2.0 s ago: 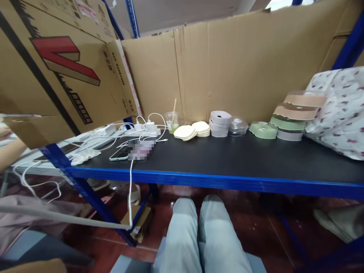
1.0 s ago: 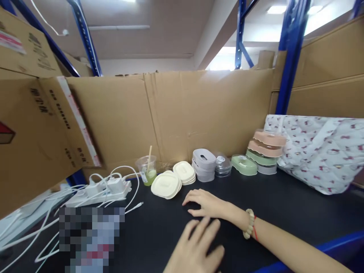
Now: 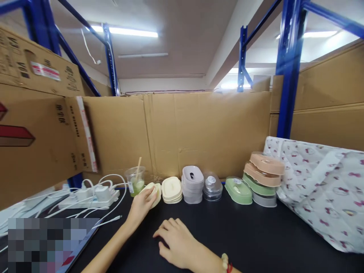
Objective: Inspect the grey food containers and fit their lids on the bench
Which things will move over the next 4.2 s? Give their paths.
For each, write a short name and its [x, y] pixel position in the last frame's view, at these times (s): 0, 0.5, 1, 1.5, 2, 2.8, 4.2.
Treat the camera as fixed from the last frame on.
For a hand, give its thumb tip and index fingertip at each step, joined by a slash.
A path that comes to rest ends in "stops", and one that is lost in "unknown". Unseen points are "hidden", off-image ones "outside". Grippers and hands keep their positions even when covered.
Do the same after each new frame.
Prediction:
cream plastic tray: [152, 193] [181, 192] [172, 209] [170, 208] [171, 201] [174, 209] hidden
grey slotted container: [193, 176] [193, 176] [191, 174] [172, 186] [173, 202] [179, 211] [171, 213]
clear lid with sticker: [212, 183] [212, 183] [212, 183] [212, 183] [212, 183] [211, 183] [169, 207]
left hand: [156, 192]/[156, 190] [181, 226]/[178, 203] [162, 200]/[167, 199] [154, 192]/[168, 191] [165, 206]/[166, 195] [159, 202]/[169, 199] [160, 200]/[163, 193]
right hand: [156, 247]/[151, 239] [172, 197]/[178, 195] [188, 186]/[188, 175] [168, 202]/[168, 197] [162, 205]/[168, 200] [200, 188]/[210, 178] [161, 208]/[173, 185]

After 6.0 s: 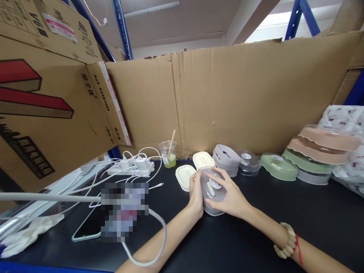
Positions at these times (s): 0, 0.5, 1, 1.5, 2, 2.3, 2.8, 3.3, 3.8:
grey slotted container: [214, 194] [211, 186] [213, 172] [212, 173] [217, 185] [217, 185] [257, 137] [269, 148] [279, 158]
clear lid with sticker: [214, 187] [211, 180] [213, 169] [213, 171] [218, 183] [218, 183] [261, 134] [271, 145] [280, 154]
right hand: [207, 200]/[203, 174] [211, 181]/[216, 164] [212, 179]/[218, 162] [214, 176]/[219, 160] [218, 173]/[218, 162] [219, 173]/[219, 160] [262, 145]/[265, 137] unknown

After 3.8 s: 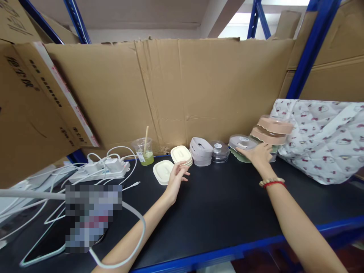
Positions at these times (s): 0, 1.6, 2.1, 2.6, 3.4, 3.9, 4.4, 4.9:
cream plastic tray: [163, 171] [163, 171] [163, 171] [163, 171] [169, 171] [172, 179] [176, 191] [176, 167]
grey slotted container: [201, 146] [201, 146] [201, 146] [201, 146] [198, 147] [171, 162] [177, 171] [176, 168]

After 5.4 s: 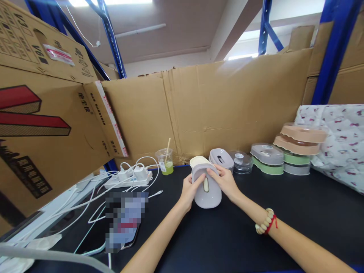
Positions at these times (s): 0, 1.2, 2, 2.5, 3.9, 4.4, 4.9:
cream plastic tray: [206, 185] [201, 176] hidden hidden hidden hidden hidden
grey slotted container: [207, 187] [204, 180] [199, 178] [198, 177] [203, 176] [204, 179] [203, 186]
clear lid with sticker: [242, 160] [208, 165] [199, 170] [197, 172] [204, 174] [205, 177] [203, 180]
left hand: [208, 175]/[204, 176] [191, 167]/[199, 165] [187, 167]/[192, 164] [187, 169]/[186, 166] [192, 165]/[189, 169] [193, 164]/[193, 168] [189, 168]/[195, 174]
right hand: [206, 170]/[204, 171] [211, 172]/[210, 158] [199, 184]/[199, 166] [202, 178]/[203, 163] [208, 176]/[209, 161] [213, 167]/[207, 164] [204, 180]/[204, 164]

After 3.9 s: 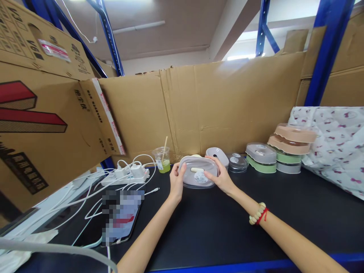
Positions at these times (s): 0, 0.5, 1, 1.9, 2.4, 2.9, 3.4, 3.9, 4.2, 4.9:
cream plastic tray: [195, 160] [195, 160] [195, 160] [195, 160] [195, 160] [195, 160] [195, 160] [195, 160] [195, 160] [183, 173]
grey slotted container: [198, 174] [199, 176] [198, 184] [198, 188] [198, 188] [195, 179] [262, 142] [260, 146] stops
clear lid with sticker: [262, 150] [262, 150] [262, 150] [262, 150] [262, 150] [262, 150] [263, 138] [261, 141] stops
clear lid with sticker: [199, 171] [200, 174] [198, 178] [198, 182] [198, 182] [195, 173] [263, 137] [261, 141] stops
left hand: [187, 163]/[185, 167] [188, 162]/[189, 166] [185, 166]/[191, 171] [191, 173]/[195, 178] [187, 169]/[195, 179] [179, 165]/[190, 169] [178, 169]/[188, 169] [196, 180]/[197, 169] [196, 181]/[196, 171] [183, 177]/[178, 173]
right hand: [203, 173]/[204, 159] [207, 165]/[203, 162] [199, 178]/[200, 162] [198, 195]/[193, 171] [197, 194]/[193, 172] [206, 182]/[195, 169] [262, 150]/[264, 137] [249, 149]/[256, 140] [218, 169]/[217, 160] [218, 171]/[218, 167]

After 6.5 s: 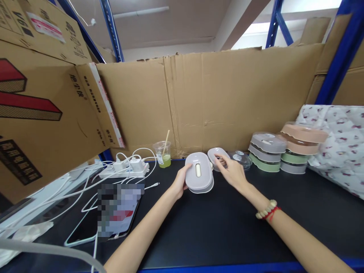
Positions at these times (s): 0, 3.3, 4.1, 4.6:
grey slotted container: [199, 172] [191, 171] [194, 171] [197, 170]
clear lid with sticker: [241, 159] [196, 167] [197, 166] [201, 167]
right hand: [215, 160]/[212, 157] [197, 183]/[201, 169] [200, 175]/[202, 165] [203, 169]/[209, 156]

